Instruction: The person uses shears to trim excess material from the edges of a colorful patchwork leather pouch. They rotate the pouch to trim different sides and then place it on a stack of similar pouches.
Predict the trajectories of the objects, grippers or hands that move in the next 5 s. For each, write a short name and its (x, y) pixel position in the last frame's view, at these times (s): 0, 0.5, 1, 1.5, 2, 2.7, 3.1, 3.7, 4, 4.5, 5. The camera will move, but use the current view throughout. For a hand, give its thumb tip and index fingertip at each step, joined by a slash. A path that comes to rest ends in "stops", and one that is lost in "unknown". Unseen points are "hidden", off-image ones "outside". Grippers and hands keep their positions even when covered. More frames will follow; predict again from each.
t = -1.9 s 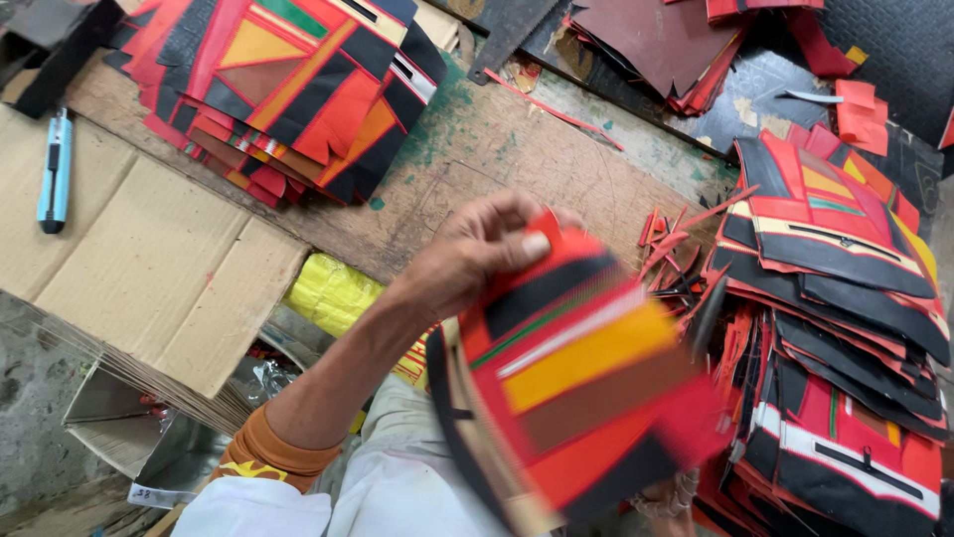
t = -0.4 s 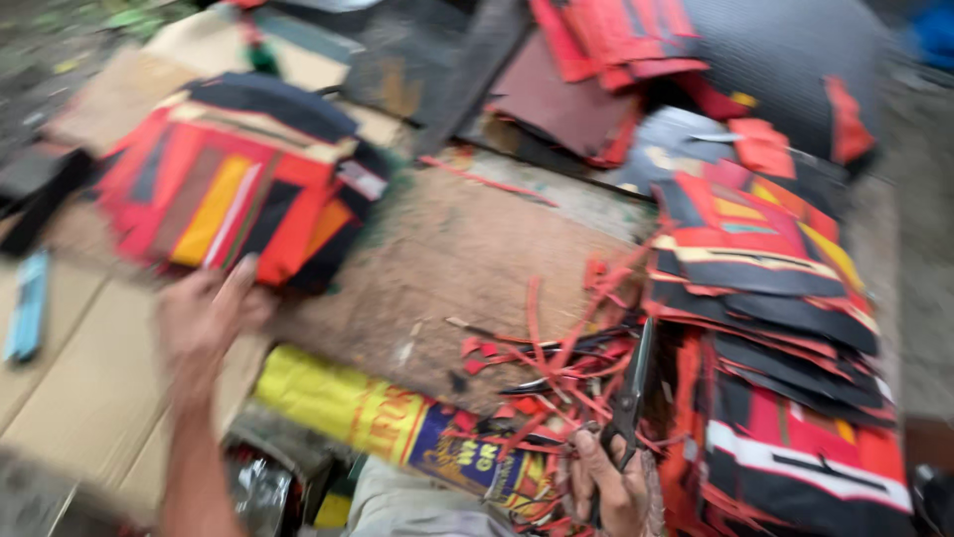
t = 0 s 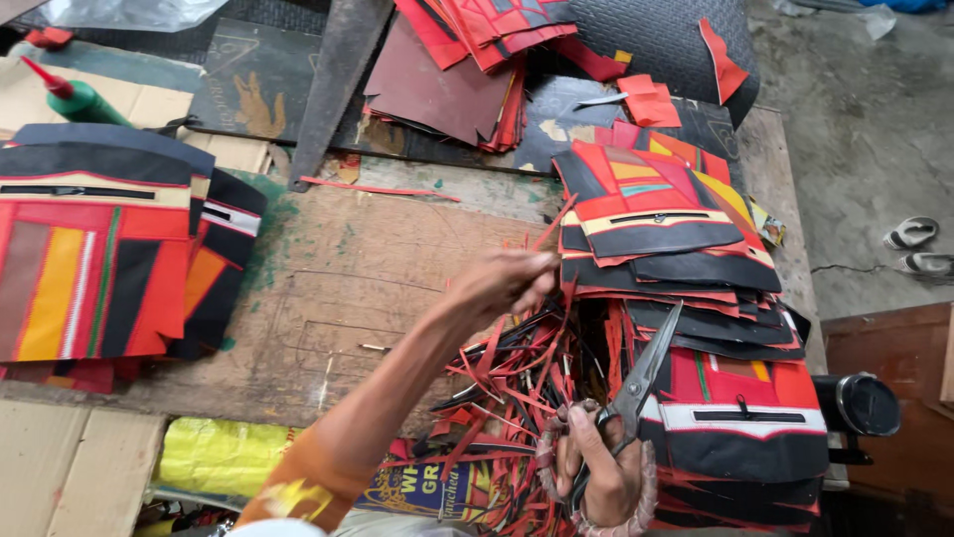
patchwork pouch with short yellow and green center patches: (644, 201) (652, 196) (649, 196) (567, 214) (430, 321) (392, 287) (397, 291) (387, 297) stops
large shears with wrapped handle: (626, 406) (616, 410) (687, 358) (664, 356) (547, 345) (558, 395) (521, 431) stops
left hand: (547, 248)/(552, 264) (632, 219)/(612, 231) (622, 219)/(609, 227) (524, 238)/(525, 230) (349, 351)/(372, 329) (426, 334)/(435, 314) (452, 346)/(447, 319) (446, 349)/(445, 321) (448, 350)/(447, 324) (452, 351)/(449, 327) (450, 356)/(450, 333)
right hand: (584, 415)/(571, 440) (567, 425)/(561, 440) (660, 373)/(637, 406) (639, 367)/(617, 394) (524, 362)/(513, 370) (512, 417)/(516, 428) (501, 463)/(492, 466) (505, 455)/(501, 473) (502, 459)/(501, 472) (508, 461)/(504, 477) (503, 472)/(503, 487)

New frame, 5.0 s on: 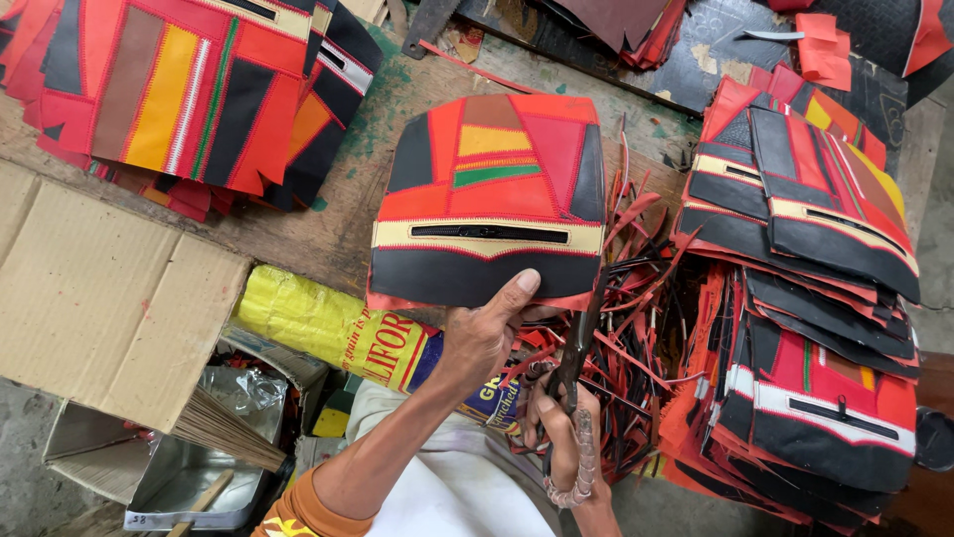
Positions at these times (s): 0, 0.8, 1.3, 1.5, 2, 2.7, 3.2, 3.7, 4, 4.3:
patchwork pouch with short yellow and green center patches: (492, 200) (499, 208) (492, 204) (491, 204) (483, 224) (469, 231) (475, 251) (481, 269) (462, 248) (414, 218)
large shears with wrapped handle: (571, 368) (575, 369) (571, 371) (569, 372) (559, 375) (567, 409) (569, 424) (570, 428) (565, 387) (612, 423)
left hand: (528, 278)/(530, 255) (529, 289)/(529, 265) (527, 287)/(530, 290) (524, 289)/(526, 278) (417, 291)/(436, 282) (425, 296)/(437, 261) (422, 314)/(439, 270) (409, 296)/(435, 262) (411, 290)/(424, 252) (368, 225)/(387, 212)
right hand: (544, 400)/(538, 412) (551, 396)/(537, 401) (542, 399)/(534, 413) (545, 399)/(534, 416) (541, 410)/(532, 422) (549, 431)/(538, 439) (549, 436)/(540, 438) (546, 424)/(537, 436) (541, 412)/(539, 437) (582, 458)/(561, 456)

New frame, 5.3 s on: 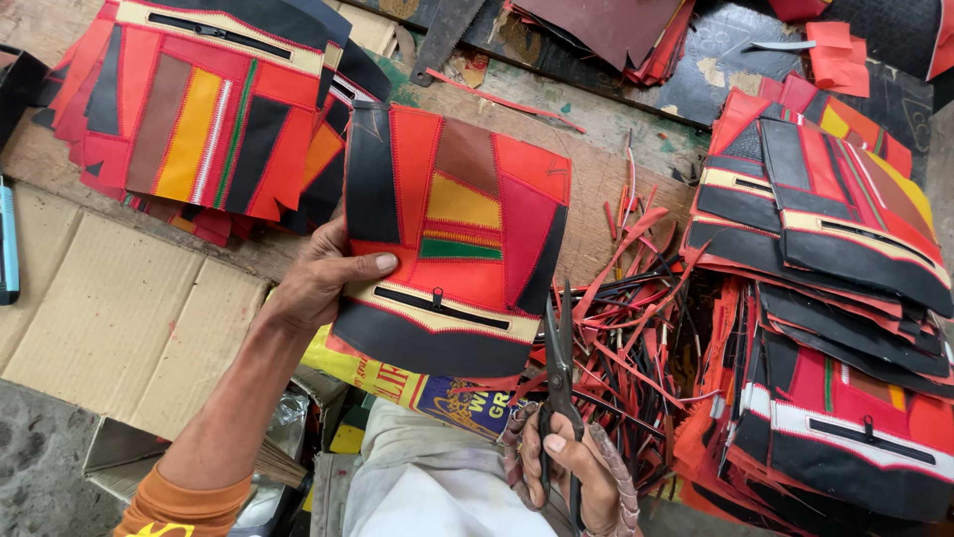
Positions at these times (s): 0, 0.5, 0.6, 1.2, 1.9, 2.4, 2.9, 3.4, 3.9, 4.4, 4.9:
patchwork pouch with short yellow and green center patches: (450, 246) (474, 320) (475, 329) (465, 328) (456, 279) (473, 324) (473, 324) (483, 331) (516, 257) (488, 214) (498, 225)
large shears with wrapped handle: (560, 400) (587, 432) (591, 429) (578, 400) (576, 441) (583, 428) (581, 429) (634, 340) (664, 308) (626, 380) (580, 385)
left hand: (389, 261)/(398, 220) (421, 334)/(439, 290) (426, 342)/(444, 294) (418, 339)/(433, 288) (402, 291)/(415, 246) (421, 333)/(439, 280) (421, 333)/(434, 282) (422, 321)/(460, 265) (520, 495)/(562, 402) (518, 259)/(548, 254) (524, 272)/(555, 262)
right hand: (552, 439)/(537, 449) (561, 407)/(552, 374) (562, 407)/(552, 375) (557, 401)/(542, 379) (584, 487)/(553, 499) (556, 403)/(545, 374) (550, 414)/(526, 394) (634, 350)/(599, 360) (613, 315)/(609, 336) (594, 405)/(576, 397) (552, 407)/(545, 401)

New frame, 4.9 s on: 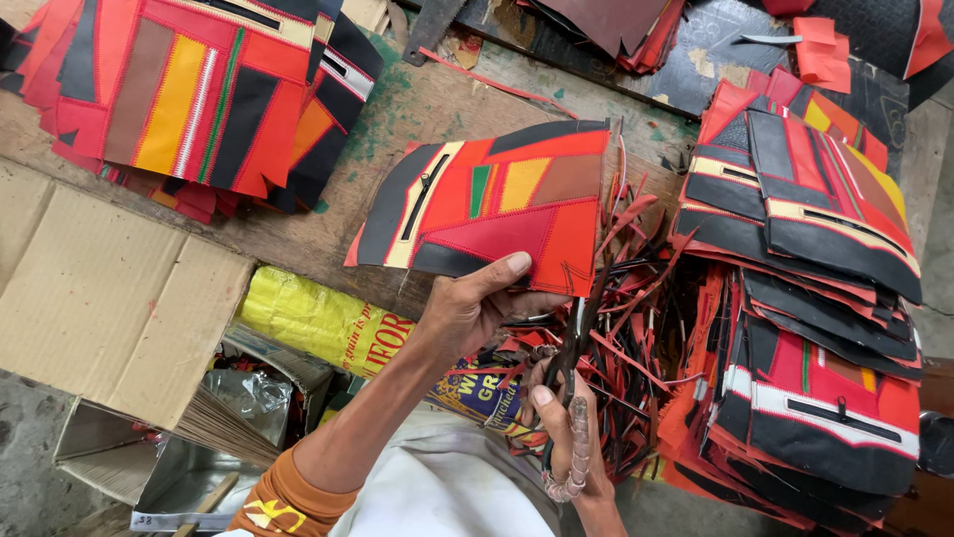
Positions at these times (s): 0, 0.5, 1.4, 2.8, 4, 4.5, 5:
patchwork pouch with short yellow and green center patches: (489, 209) (488, 212) (469, 240) (470, 271) (470, 287) (470, 301) (481, 318)
large shears with wrapped handle: (566, 370) (570, 370) (553, 383) (571, 406) (569, 401) (578, 406) (591, 408)
left hand: (514, 257)/(545, 247) (519, 261)/(543, 244) (499, 310)/(506, 287) (499, 349)/(516, 351) (453, 340)/(478, 323) (473, 371)/(492, 362) (479, 384)/(499, 366)
right hand: (539, 391)/(532, 386) (545, 391)/(538, 405) (524, 410)/(518, 409) (534, 415)/(534, 404) (538, 387)/(528, 407) (554, 392)/(555, 380) (542, 400)/(535, 397)

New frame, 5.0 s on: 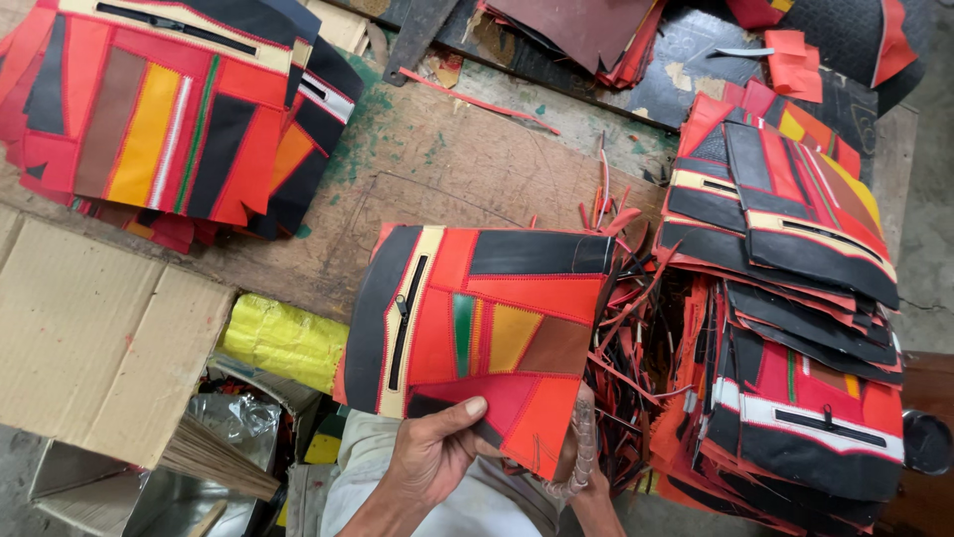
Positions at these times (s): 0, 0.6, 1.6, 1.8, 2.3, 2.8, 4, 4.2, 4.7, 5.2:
patchwork pouch with short yellow and green center patches: (471, 334) (477, 337) (494, 253) (464, 219) (478, 211) (481, 220) (478, 223) (478, 224) (451, 224) (490, 292)
large shears with wrapped handle: (584, 421) (590, 421) (614, 319) (633, 335) (555, 389) (561, 380) (559, 385) (557, 384) (568, 388) (624, 332)
left hand: (471, 401)/(491, 381) (468, 409)/(488, 390) (499, 301)/(506, 282) (483, 278)/(493, 257) (524, 275)/(517, 244) (532, 284)/(532, 261) (531, 291)/(533, 271) (529, 299)/(526, 278) (469, 299)/(481, 290) (296, 301)/(413, 296)
right hand: (535, 414)/(527, 411) (518, 406)/(529, 390) (560, 327)/(559, 344) (576, 343)/(570, 362) (532, 421)/(523, 418) (538, 402)/(531, 404) (537, 416)/(528, 427) (538, 415)/(529, 432) (552, 412)/(534, 431) (566, 363)/(578, 366)

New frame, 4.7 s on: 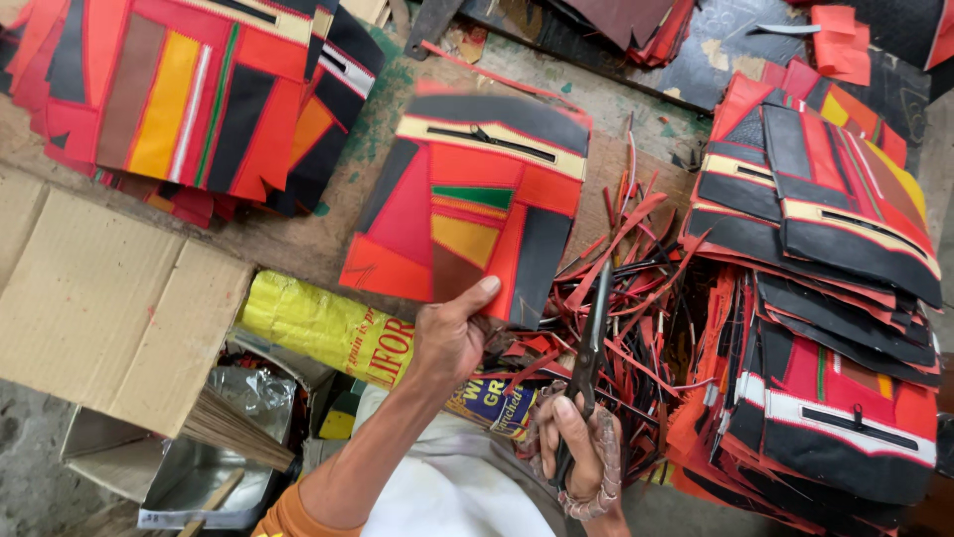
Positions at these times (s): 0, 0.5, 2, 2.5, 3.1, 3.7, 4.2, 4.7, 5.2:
patchwork pouch with short yellow and green center patches: (470, 206) (507, 276) (460, 281) (479, 277) (462, 275) (472, 283) (474, 280) (480, 258) (469, 280)
large shears with wrapped handle: (583, 376) (643, 321) (571, 406) (547, 405) (568, 419) (579, 426) (581, 426) (564, 410) (578, 427)
left hand: (486, 282)/(498, 274) (313, 279)/(429, 277) (404, 295)/(424, 239) (428, 287)/(402, 199) (499, 227)/(509, 194) (516, 232)/(507, 195) (521, 230)/(514, 195) (520, 218)/(542, 186) (513, 232)/(519, 203)
right hand: (565, 399)/(547, 416) (582, 350)/(594, 353) (538, 412)/(522, 408) (539, 371)/(517, 380) (535, 392)/(527, 399) (538, 395)/(532, 406) (538, 407)/(535, 407) (544, 414)/(531, 397) (541, 404)/(527, 416)

